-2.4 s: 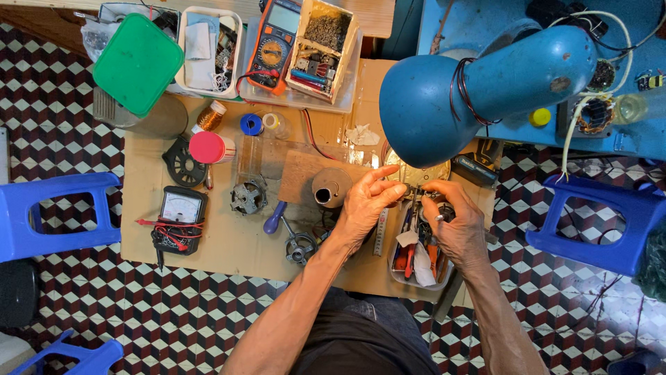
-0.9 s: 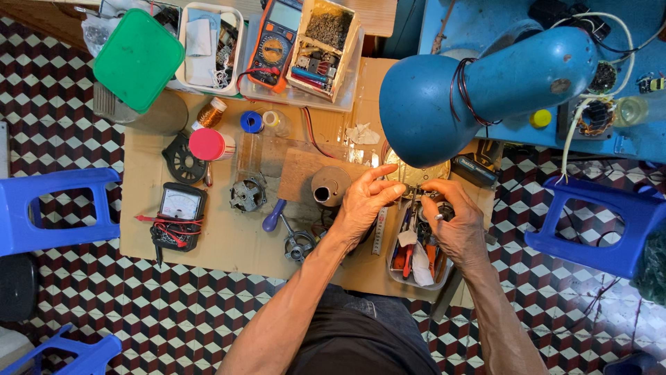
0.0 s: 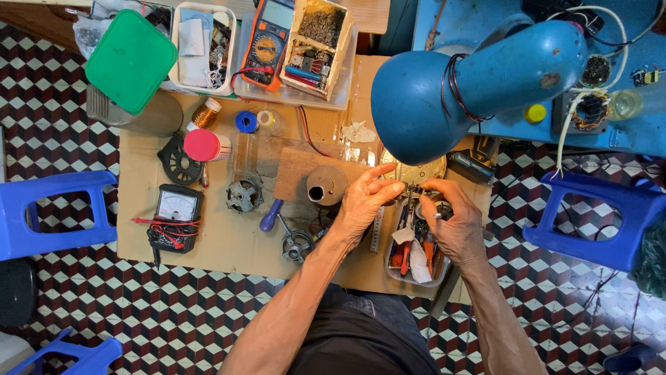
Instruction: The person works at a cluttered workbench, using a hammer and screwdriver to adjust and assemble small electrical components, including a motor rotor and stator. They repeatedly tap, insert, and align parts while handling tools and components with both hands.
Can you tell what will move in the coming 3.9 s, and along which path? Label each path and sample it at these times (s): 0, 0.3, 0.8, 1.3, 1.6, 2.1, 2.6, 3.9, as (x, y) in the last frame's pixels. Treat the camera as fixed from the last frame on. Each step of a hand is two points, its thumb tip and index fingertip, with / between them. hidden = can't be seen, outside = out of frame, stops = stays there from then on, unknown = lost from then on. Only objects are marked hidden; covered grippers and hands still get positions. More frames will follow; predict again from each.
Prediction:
small black plastic part: (413, 189) (443, 194) (456, 219) (396, 243) (360, 243) (364, 244) (350, 241) (353, 256)
short metal rod tool: (441, 209) (465, 216) (483, 243) (429, 252) (436, 242) hidden hidden hidden
red and black pliers: (405, 257) (405, 257) (405, 257) (405, 257) (405, 257) (405, 257) (394, 250) (369, 234)
orange-handled screwdriver: (396, 256) (396, 256) (396, 256) (396, 256) (396, 256) (396, 256) (396, 256) (413, 254)
left hand: (397, 186)/(392, 167) (411, 168)/(408, 158) (402, 164)/(408, 157) (390, 239)/(394, 236) (352, 240)/(356, 232) (356, 241)/(360, 234) (340, 238)/(347, 233) (346, 252)/(350, 252)
right hand: (422, 201)/(425, 186) (445, 204)/(450, 194) (459, 230)/(464, 221) (413, 254)/(408, 241) (427, 242)/(433, 239) (408, 239)/(413, 242) (412, 251)/(416, 243) (431, 243)/(434, 243)

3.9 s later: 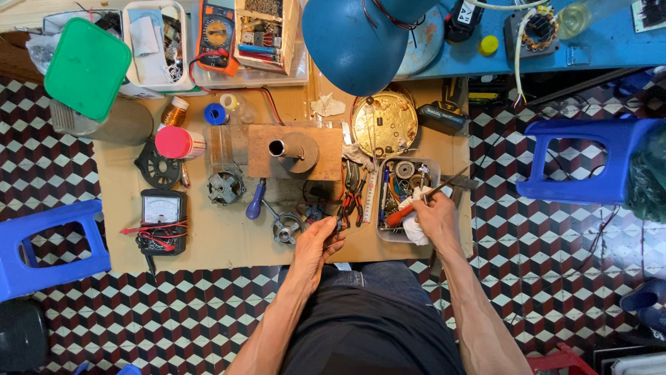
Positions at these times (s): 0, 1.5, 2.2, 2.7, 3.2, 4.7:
small black plastic part: (339, 224) (349, 233) (343, 241) (349, 247) (350, 246) (343, 205)
orange-handled screwdriver: (400, 215) (351, 217) stops
white rag: (416, 224) (357, 199) stops
left hand: (331, 221)/(337, 221) (341, 229)/(346, 228) (336, 235)/(340, 235) (346, 240)/(349, 241) (346, 239)/(349, 240) (339, 199)/(339, 197)
right hand: (415, 200)/(419, 201) (395, 211)/(406, 214) (387, 216)/(387, 217) (398, 227)/(401, 228) (379, 214)/(379, 220) (372, 192)/(382, 191)

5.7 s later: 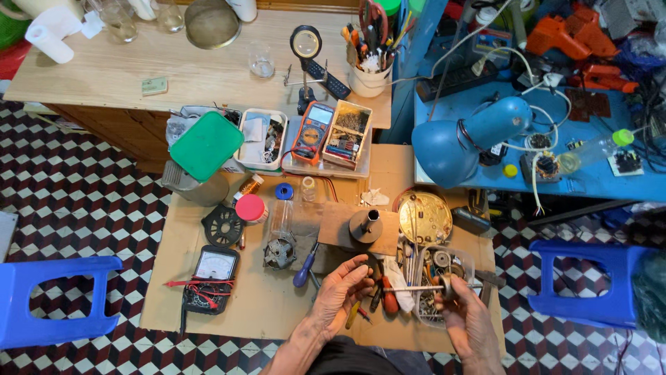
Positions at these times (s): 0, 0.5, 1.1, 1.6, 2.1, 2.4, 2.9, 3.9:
small black plastic part: (369, 271) (375, 277) (366, 280) (367, 281) (374, 285) (377, 287) (365, 284) (407, 298)
motor rotor with long shaft: (445, 288) (449, 296) (438, 297) (438, 300) (436, 304) (432, 306) (423, 300) (486, 342)
left hand: (361, 269)/(364, 258) (363, 281)/(371, 273) (355, 280)/(362, 276) (358, 280)/(363, 275) (366, 283)/(370, 277) (370, 286)/(374, 279) (355, 282)/(364, 279) (412, 307)/(411, 294)
right hand: (458, 280)/(450, 277) (457, 301)/(457, 285) (440, 304)/(451, 282) (441, 306)/(452, 286) (442, 308)/(445, 293) (444, 307)/(437, 301) (423, 314)/(430, 290) (499, 343)/(490, 339)

